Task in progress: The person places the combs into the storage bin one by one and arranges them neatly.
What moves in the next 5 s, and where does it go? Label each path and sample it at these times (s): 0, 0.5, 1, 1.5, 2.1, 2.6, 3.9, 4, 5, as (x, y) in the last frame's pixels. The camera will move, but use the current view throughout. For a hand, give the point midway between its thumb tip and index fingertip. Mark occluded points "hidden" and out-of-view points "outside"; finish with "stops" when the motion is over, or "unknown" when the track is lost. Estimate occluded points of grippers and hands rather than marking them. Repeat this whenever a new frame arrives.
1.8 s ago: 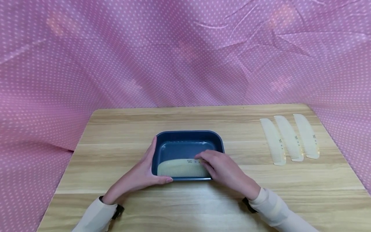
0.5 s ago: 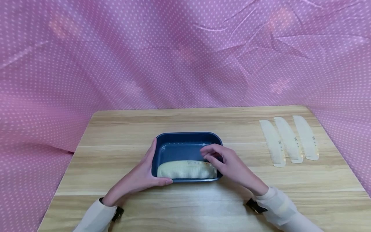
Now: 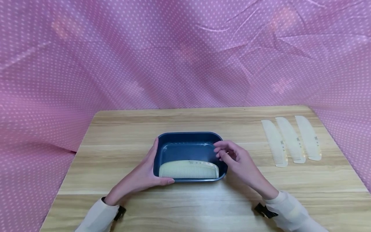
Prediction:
cream plastic comb: (276, 143) (276, 143) (276, 143) (276, 143) (276, 143) (277, 143) (269, 138) (269, 138) (263, 131)
right hand: (214, 149) (232, 144) (246, 142) (261, 142) (274, 145) (277, 148) (276, 144) (275, 143) (272, 137)

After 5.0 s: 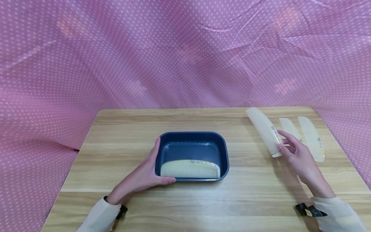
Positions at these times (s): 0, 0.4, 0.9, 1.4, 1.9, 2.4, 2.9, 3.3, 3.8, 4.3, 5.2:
cream plastic comb: (266, 131) (260, 129) (247, 133) (228, 142) (215, 147) (203, 154) (195, 162) (191, 165) (189, 167) stops
right hand: (275, 137) (270, 137) (260, 142) (245, 148) (235, 152) (224, 156) (215, 157) (210, 158) (206, 161) (205, 163) (207, 154)

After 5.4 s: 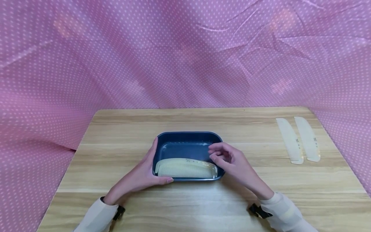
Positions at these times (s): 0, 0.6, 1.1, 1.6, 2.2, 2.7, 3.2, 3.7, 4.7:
cream plastic comb: (291, 140) (291, 140) (291, 140) (291, 140) (291, 140) (291, 140) (291, 140) (286, 135) (280, 138)
right hand: (207, 153) (218, 146) (234, 143) (252, 142) (270, 142) (279, 141) (292, 141) (292, 147) (290, 149)

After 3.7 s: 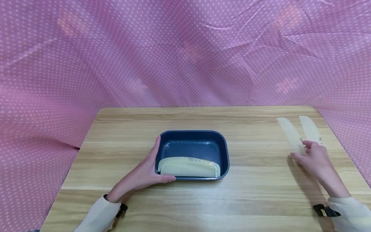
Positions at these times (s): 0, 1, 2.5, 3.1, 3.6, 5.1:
cream plastic comb: (293, 137) (287, 139) (287, 139) (278, 136) (268, 140) (228, 147)
right hand: (296, 147) (294, 149) (291, 146) (281, 143) (275, 144) (245, 151)

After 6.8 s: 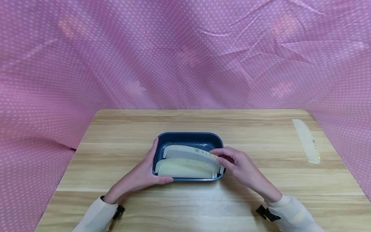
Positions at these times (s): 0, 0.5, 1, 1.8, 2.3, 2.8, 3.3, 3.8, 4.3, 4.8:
cream plastic comb: (194, 158) (188, 164) (189, 172) stops
left hand: (162, 155) (163, 156) (165, 164) (164, 160) (166, 159) unknown
right hand: (210, 156) (205, 160) (207, 170) (204, 169) (206, 166) (213, 160) (228, 151) (254, 146) (274, 143) (290, 141)

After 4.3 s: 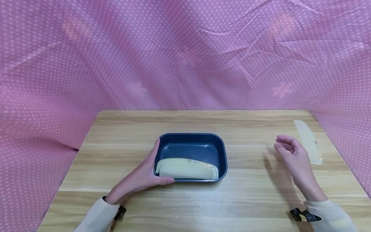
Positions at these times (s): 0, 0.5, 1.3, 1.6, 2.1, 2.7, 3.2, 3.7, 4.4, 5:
cream plastic comb: (309, 142) (309, 142) (307, 134) (306, 135) (310, 141) (308, 144) (302, 145) (288, 145) (263, 144) (241, 146)
right hand: (272, 140) (289, 139) (302, 144) (305, 146) (312, 149) (311, 149) (306, 147) unknown

